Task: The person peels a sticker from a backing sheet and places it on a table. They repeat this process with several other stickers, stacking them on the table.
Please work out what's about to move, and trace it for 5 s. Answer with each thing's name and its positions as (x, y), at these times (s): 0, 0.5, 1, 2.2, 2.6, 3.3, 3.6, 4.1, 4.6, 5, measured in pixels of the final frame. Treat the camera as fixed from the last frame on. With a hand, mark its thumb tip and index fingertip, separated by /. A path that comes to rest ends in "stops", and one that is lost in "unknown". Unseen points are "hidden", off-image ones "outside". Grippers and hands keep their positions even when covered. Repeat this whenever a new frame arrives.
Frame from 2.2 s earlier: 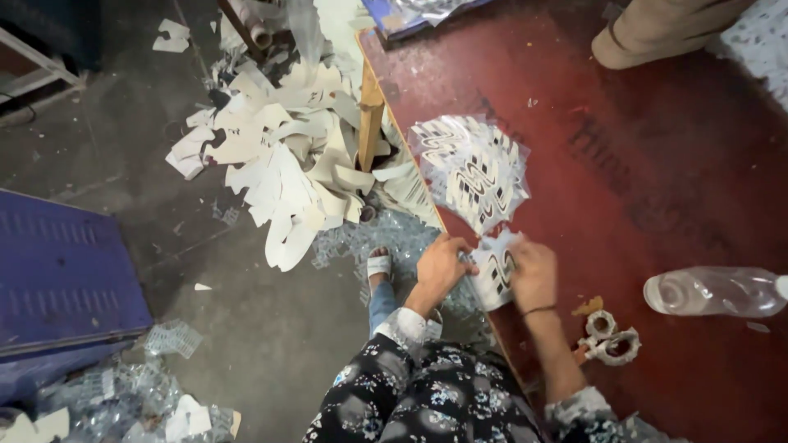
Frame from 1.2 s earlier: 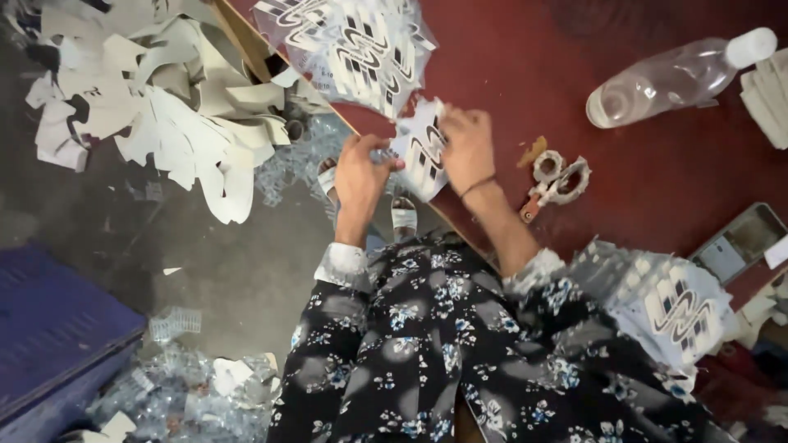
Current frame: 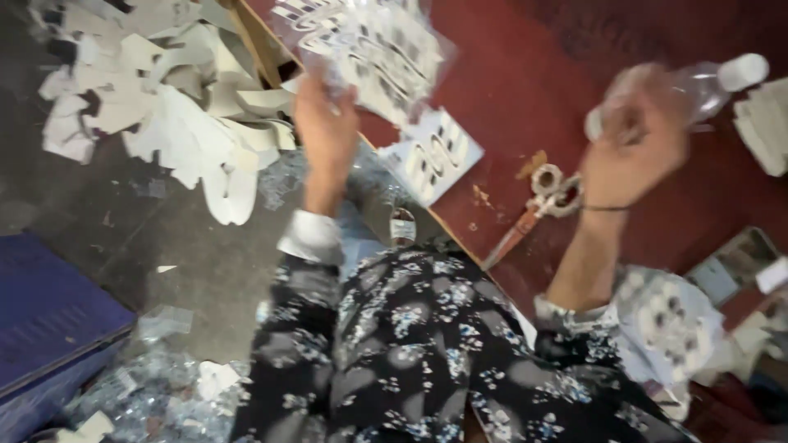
clear plastic bottle with white cap: (689, 95) (667, 91) (638, 71) outside (676, 5) (649, 51) (627, 78) (644, 83) stops
small white cloth wad: hidden hidden hidden (649, 64) (641, 72) (560, 107) (529, 121) (477, 143) (425, 146) (461, 124)
clear sticker with black and white wave logo: (388, 62) (371, 49) stops
clear sticker with black and white wave logo: (433, 156) (433, 156) (433, 156) (433, 156) (433, 156) (433, 156) (433, 156) (433, 156) (455, 133) (436, 153)
left hand: (340, 98)/(326, 79) (328, 211)/(314, 201) (362, 331)/(348, 325) (337, 286)/(328, 290) (351, 302)/(341, 304) (342, 335)/(340, 339) (342, 261)/(333, 260) (411, 159)/(398, 140) (415, 157)/(405, 137) (410, 163)/(401, 143)
right hand: (608, 108)/(612, 94) (739, 67)/(753, 47) (631, 62)/(676, 41) (702, 23)/outside (693, 31)/(676, 4) (738, 25)/outside (634, 45)/(719, 16) (471, 133)/(470, 122) (440, 143)/(438, 135) (457, 155)/(447, 139)

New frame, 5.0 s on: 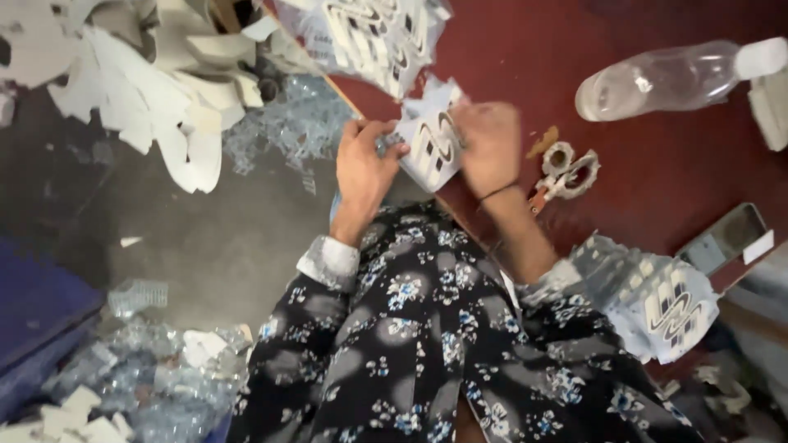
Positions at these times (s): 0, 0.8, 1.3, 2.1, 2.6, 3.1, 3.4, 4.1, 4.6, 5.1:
small white cloth wad: (461, 108) (512, 140) (412, 137) (488, 119) (416, 143) (436, 120) (449, 107) (477, 75) (463, 105) (426, 117)
clear sticker with black and white wave logo: (431, 141) (437, 66) (387, 26) (387, 26) hidden hidden hidden hidden hidden hidden
clear sticker with black and white wave logo: hidden (444, 140) (442, 121) (434, 131) (384, 28) (384, 28) (384, 28) (384, 28) hidden hidden
clear sticker with black and white wave logo: hidden hidden hidden hidden (442, 123) (445, 121) (435, 126) (434, 129) (384, 48) (384, 48)
left hand: (401, 149)/(391, 126) (372, 79)/(370, 72) (394, 144)/(385, 125) (396, 135)/(390, 125) (393, 137)/(385, 115) (391, 139)/(384, 125) (388, 132)/(377, 125) (396, 141)/(387, 133) (392, 137)/(378, 114) (395, 146)/(383, 126)
right hand: (454, 143)/(444, 124) (521, 149)/(527, 130) (436, 183)/(418, 145) (500, 148)/(490, 118) (439, 168)/(421, 145) (426, 141)/(414, 118) (439, 146)/(431, 125) (481, 111)/(473, 88) (468, 147)/(458, 124) (435, 149)/(423, 126)

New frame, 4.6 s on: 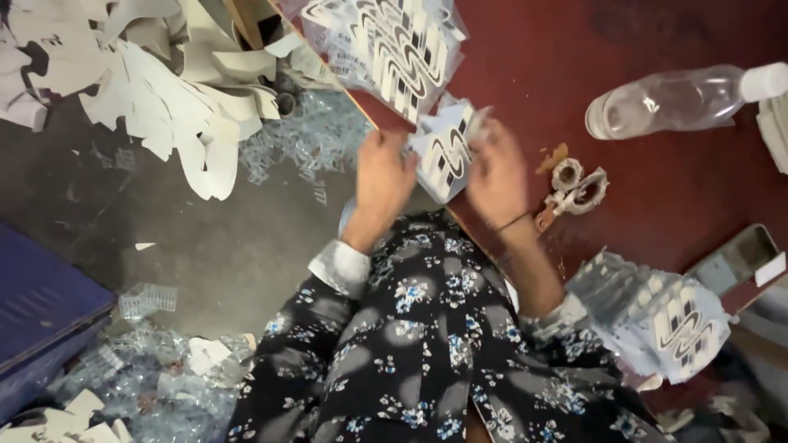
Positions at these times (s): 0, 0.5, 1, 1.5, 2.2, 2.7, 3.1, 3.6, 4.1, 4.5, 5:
small white cloth wad: (480, 122) (444, 133) (412, 142) (506, 120) (436, 158) (470, 119) (416, 148) (452, 149) (495, 122) (426, 152) hidden
clear sticker with black and white wave logo: (445, 150) (446, 150) (459, 142) (452, 150) (409, 63) (409, 63) (409, 63) (409, 63) hidden hidden hidden
clear sticker with black and white wave logo: hidden hidden hidden hidden (455, 143) (438, 157) (457, 141) (446, 167) (410, 62) stops
left hand: (411, 150)/(399, 128) (413, 159)/(402, 140) (412, 145)/(400, 138) (416, 167)/(399, 157) (412, 159)/(402, 136) (413, 168)/(404, 144) (412, 155)/(403, 135) (423, 164)/(428, 142) (413, 153)/(398, 131) (411, 157)/(407, 144) (404, 151)/(402, 144)
right hand: (484, 162)/(475, 139) (452, 163)/(441, 141) (434, 156)/(426, 141) (492, 160)/(487, 142) (465, 169)/(454, 150) (443, 172)/(432, 145) (443, 166)/(434, 135) (465, 174)/(454, 154) (509, 141)/(515, 126) (450, 186)/(438, 153) (448, 169)/(436, 139)

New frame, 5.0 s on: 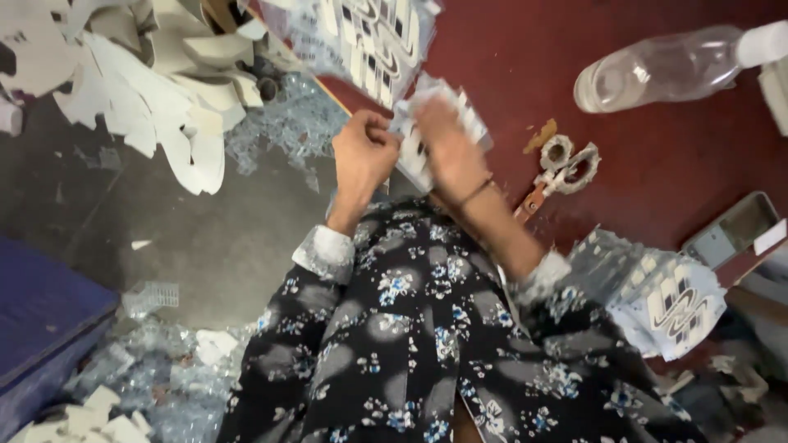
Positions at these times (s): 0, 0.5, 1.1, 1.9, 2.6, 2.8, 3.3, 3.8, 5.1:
small white cloth wad: hidden hidden (464, 117) (399, 130) (448, 132) (471, 137) (483, 119) hidden (442, 147)
clear sticker with black and white wave logo: (433, 133) (438, 135) (386, 37) (386, 37) (386, 37) (386, 37) hidden hidden hidden
clear sticker with black and white wave logo: hidden hidden (432, 130) (443, 122) (433, 131) (438, 132) (395, 4) (381, 38) (381, 38)
left hand: (385, 133)/(383, 126) (385, 133)/(384, 123) (391, 134)/(373, 114) (394, 132)/(383, 117) (396, 142)/(399, 129) (399, 137)/(396, 119) (342, 50)/(324, 22) (392, 144)/(381, 129) (400, 148)/(395, 132)
right hand: (432, 149)/(417, 118) (462, 190)/(441, 170) (459, 141)/(469, 106) (430, 128)/(418, 107) (459, 160)/(448, 135) (476, 152)/(468, 134) (492, 137)/(491, 117) (416, 144)/(414, 117) (452, 169)/(440, 150)

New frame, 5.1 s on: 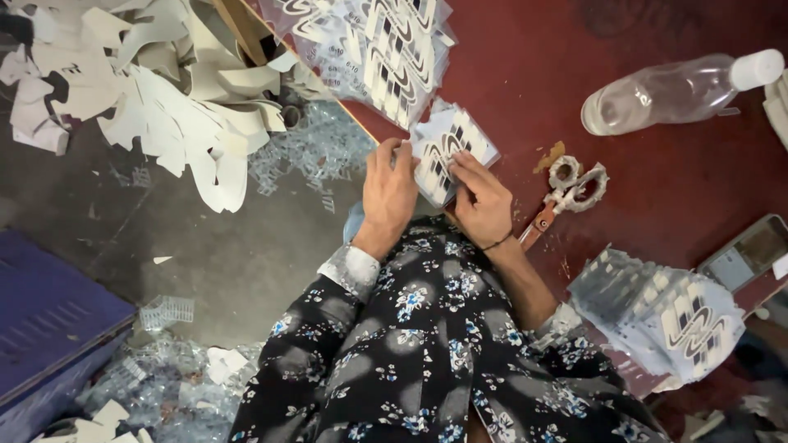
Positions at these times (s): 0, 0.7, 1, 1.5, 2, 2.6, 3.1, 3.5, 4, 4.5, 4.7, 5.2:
small white cloth wad: (454, 164) (474, 156) (483, 140) (447, 162) (417, 181) (471, 152) (434, 133) (419, 172) (493, 144) (454, 139) (452, 129) (467, 132)
clear sticker with black and white wave logo: (447, 153) (449, 152) (396, 65) (396, 65) (396, 65) hidden hidden hidden hidden hidden hidden hidden
clear sticker with black and white wave logo: hidden hidden (442, 154) (446, 153) (444, 152) (390, 72) (390, 72) (390, 72) (390, 72) hidden hidden hidden
clear sticker with black and white wave logo: hidden hidden hidden hidden hidden (441, 150) (441, 152) (448, 153) (448, 156) (396, 71) stops
left hand: (414, 164)/(410, 148) (406, 137)/(403, 132) (377, 117)/(358, 95) (407, 164)/(399, 148) (409, 161)/(398, 148) (386, 128)/(369, 102) (402, 167)/(396, 150) (405, 164)/(397, 148) (406, 170)/(407, 159) (397, 156)/(389, 139) (400, 171)/(394, 157) (408, 155)/(400, 146)
right hand: (464, 184)/(453, 166) (477, 171)/(472, 158) (485, 151)/(480, 135) (439, 162)/(427, 143) (448, 201)/(426, 178) (483, 157)/(483, 140) (438, 173)/(433, 147) (443, 187)/(429, 171) (504, 159)/(494, 146) (459, 164)/(455, 155) (446, 185)/(436, 163) (449, 164)/(434, 143)

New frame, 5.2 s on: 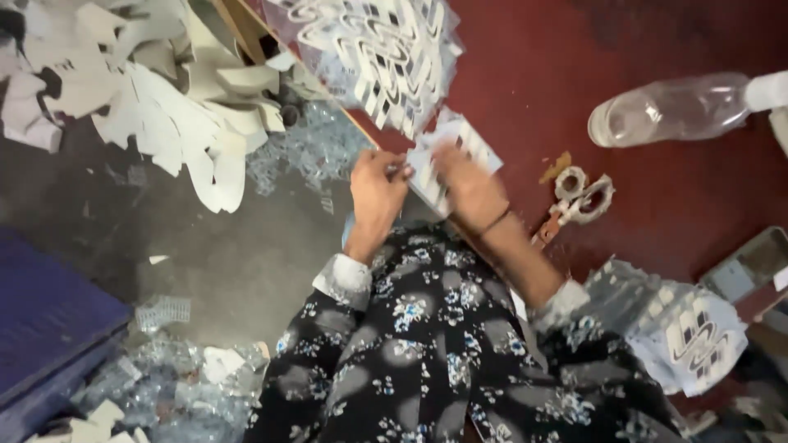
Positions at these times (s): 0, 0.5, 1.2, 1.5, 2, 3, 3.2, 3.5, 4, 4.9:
small white cloth wad: (468, 140) (483, 143) (496, 144) (462, 158) (413, 178) (445, 134) (451, 125) (478, 138) (502, 144) (463, 145)
clear sticker with black and white wave logo: (446, 162) (444, 166) (395, 79) (395, 79) (395, 79) (395, 79) (395, 79) (395, 79) (395, 79) hidden
clear sticker with black and white wave logo: hidden hidden (446, 165) (449, 159) (445, 161) (441, 168) (434, 171) (441, 159) (450, 162) (380, 81)
left hand: (408, 163)/(400, 154) (407, 172)/(403, 157) (379, 119)/(359, 101) (405, 177)/(400, 163) (404, 168)/(398, 156) (404, 175)/(397, 161) (403, 179)/(393, 166) (404, 176)/(393, 166) (404, 171)/(410, 157) (415, 179)/(410, 167)
right hand: (449, 172)/(435, 151) (487, 169)/(475, 149) (506, 156)/(503, 139) (440, 192)/(429, 168) (433, 185)/(427, 161) (434, 181)/(433, 152) (435, 171)/(430, 147) (439, 203)/(430, 188) (512, 149)/(512, 135) (455, 176)/(448, 158)

